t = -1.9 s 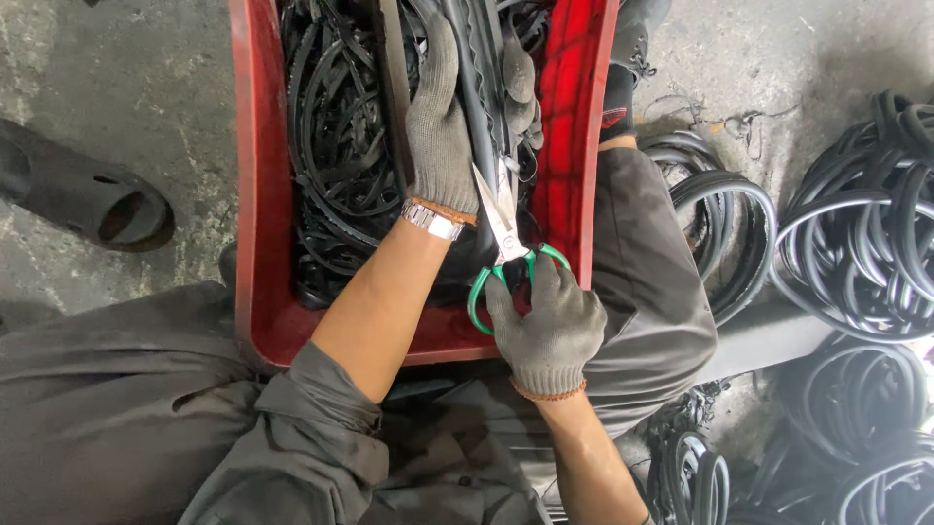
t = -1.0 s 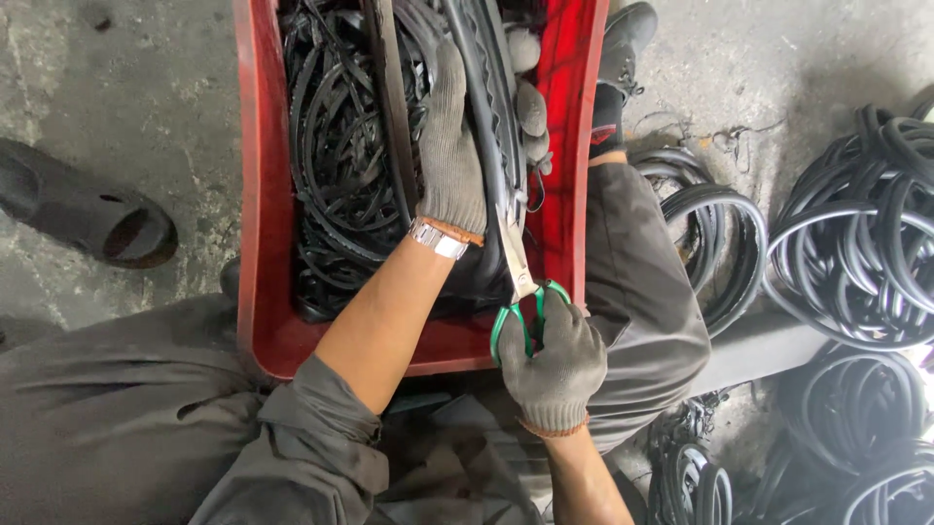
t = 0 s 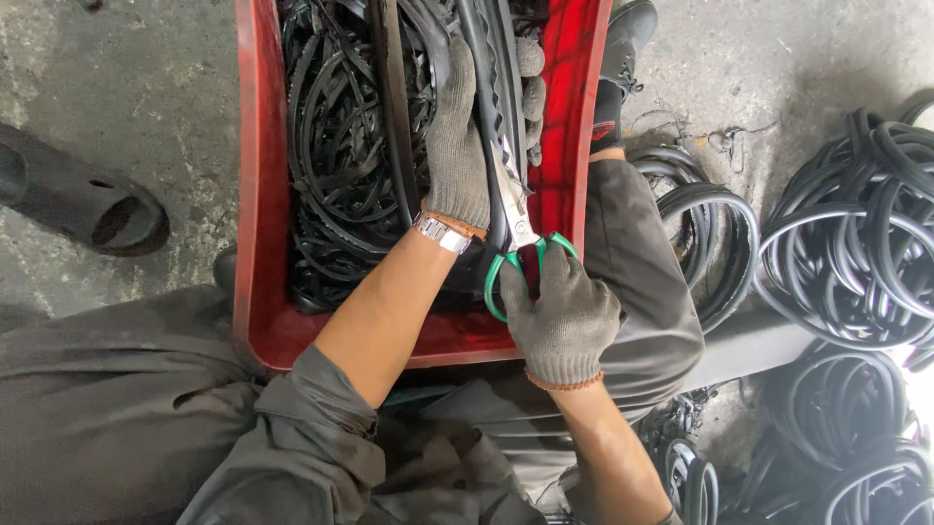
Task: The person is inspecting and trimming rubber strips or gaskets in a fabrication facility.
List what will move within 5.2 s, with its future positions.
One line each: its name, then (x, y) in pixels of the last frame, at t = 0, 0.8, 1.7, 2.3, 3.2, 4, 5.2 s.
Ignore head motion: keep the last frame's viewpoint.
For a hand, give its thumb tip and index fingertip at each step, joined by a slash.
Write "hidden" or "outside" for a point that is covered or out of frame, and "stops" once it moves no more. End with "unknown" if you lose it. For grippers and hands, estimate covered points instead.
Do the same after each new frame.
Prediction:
green-handled scissors: (521, 233) (531, 282) (524, 240) (535, 239) (535, 235) (539, 232) (548, 247)
black rubber gasket ring: (496, 109) (499, 109) (508, 123) (505, 130) (522, 124) (515, 127) (544, 122)
left hand: (461, 58)/(529, 71) (441, 15)/(520, 16) (472, 59)/(520, 53) (472, 54)/(521, 53) (492, 85)/(533, 111) (481, 82)/(528, 107) (516, 86)/(571, 103)
right hand: (505, 265)/(545, 249) (513, 310)/(552, 279) (504, 270)/(544, 242) (519, 268)/(553, 266) (510, 269)/(562, 242) (525, 261)/(561, 252) (516, 275)/(571, 261)

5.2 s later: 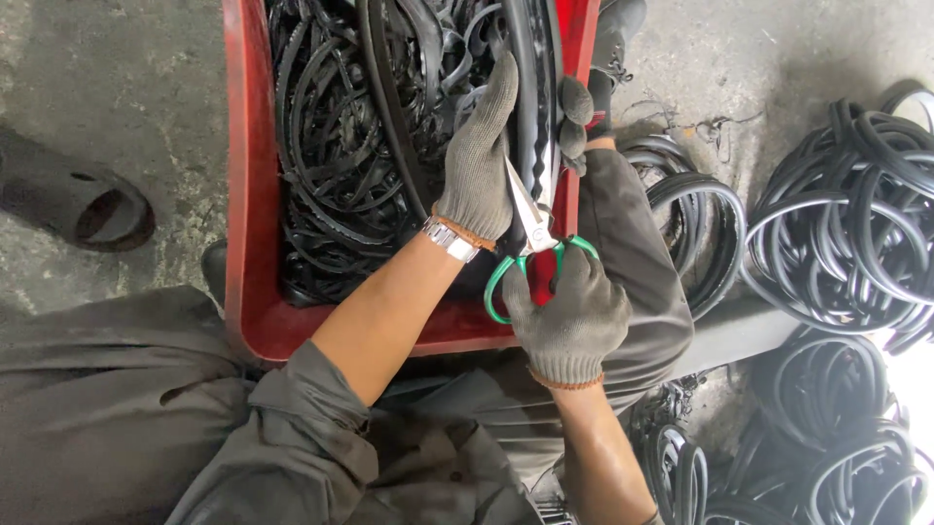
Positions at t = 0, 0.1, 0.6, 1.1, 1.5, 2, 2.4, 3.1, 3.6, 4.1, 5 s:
green-handled scissors: (539, 236) (539, 235) (541, 233) (550, 269) (552, 271) (559, 274) (552, 255) (547, 229) (556, 263) (545, 240) (541, 229)
black rubber gasket ring: (534, 109) (533, 112) (522, 119) (529, 121) (533, 125) (538, 131) (534, 126) (518, 115) (534, 126) (520, 115) (521, 112)
left hand: (505, 71)/(561, 90) (501, 74)/(546, 87) (493, 75)/(531, 93) (486, 53)/(533, 53) (500, 78)/(544, 71) (511, 90)/(546, 76) (510, 88)/(541, 76) (492, 70)/(540, 89) (508, 82)/(548, 82) (496, 79)/(538, 86) (489, 77)/(540, 49)
right hand: (507, 265)/(561, 251) (510, 263)/(562, 242) (526, 261)/(559, 252) (533, 295)/(564, 273) (533, 298)/(565, 281) (540, 301)/(576, 284) (533, 286)/(570, 276) (530, 260)/(562, 252) (537, 293)/(576, 273) (527, 271)/(565, 262) (518, 262)/(561, 254)

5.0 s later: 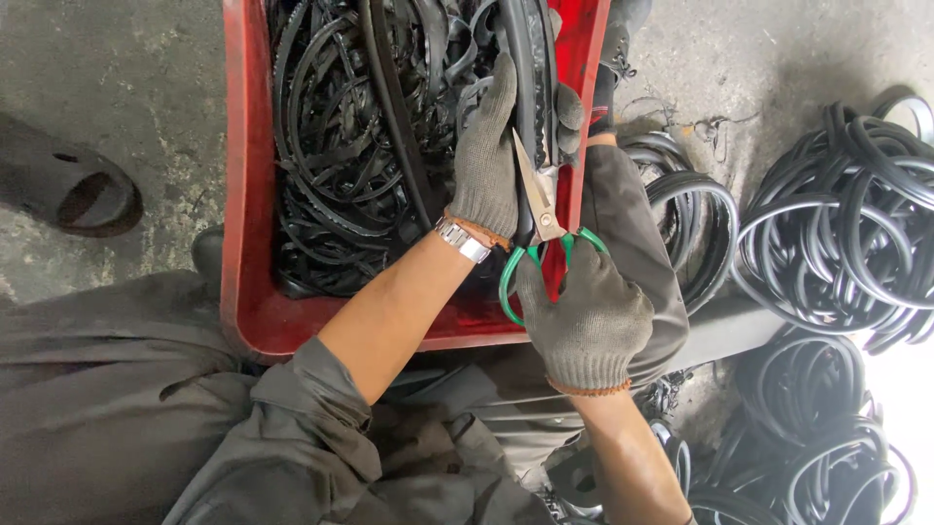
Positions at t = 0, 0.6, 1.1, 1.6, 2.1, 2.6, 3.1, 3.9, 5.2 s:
green-handled scissors: (547, 226) (559, 241) (557, 282) (537, 262) (542, 246) (553, 227) (545, 220) (544, 246) (554, 234)
black rubber gasket ring: (533, 105) (526, 117) (564, 89) (539, 105) (537, 110) (540, 109) (538, 102) (537, 99) (540, 93)
left hand: (503, 67)/(554, 40) (472, 12)/(542, 16) (529, 27)/outside (512, 32)/(561, 31) (515, 61)/(538, 43) (517, 51)/(563, 68) (512, 48)/(552, 73) (493, 38)/(564, 38) (512, 80)/(567, 98)
right hand: (523, 258)/(567, 252) (541, 272)/(578, 260) (531, 316)/(583, 294) (521, 291)/(563, 274) (525, 275)/(566, 258) (531, 259)/(575, 239) (521, 251)/(574, 230) (529, 278)/(567, 249) (539, 267)/(577, 243)

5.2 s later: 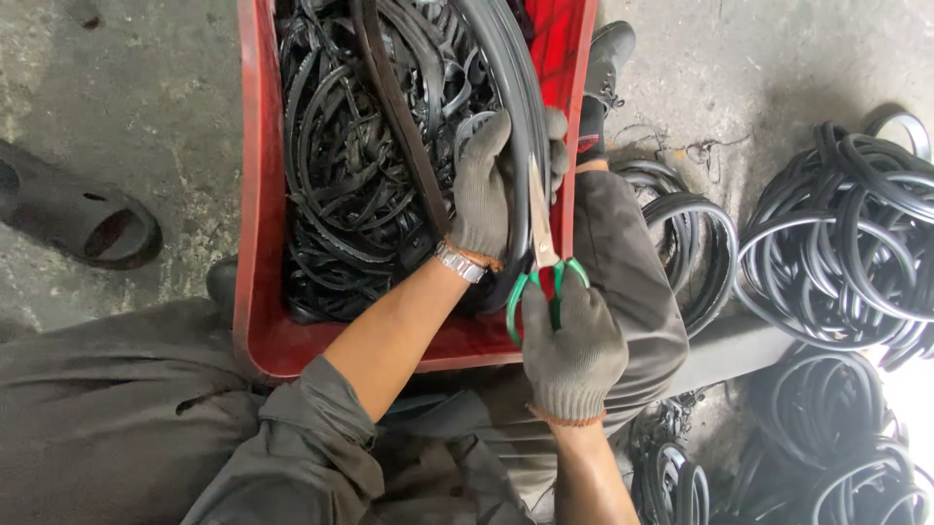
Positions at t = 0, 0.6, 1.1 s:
green-handled scissors: (544, 252) (542, 296) (546, 276)
black rubber gasket ring: (524, 124) (484, 104) (524, 132)
left hand: (497, 114)/(550, 128) outside (503, 132)/(557, 88)
right hand: (532, 284)/(567, 261) (538, 327)/(561, 297) (531, 314)/(577, 283)

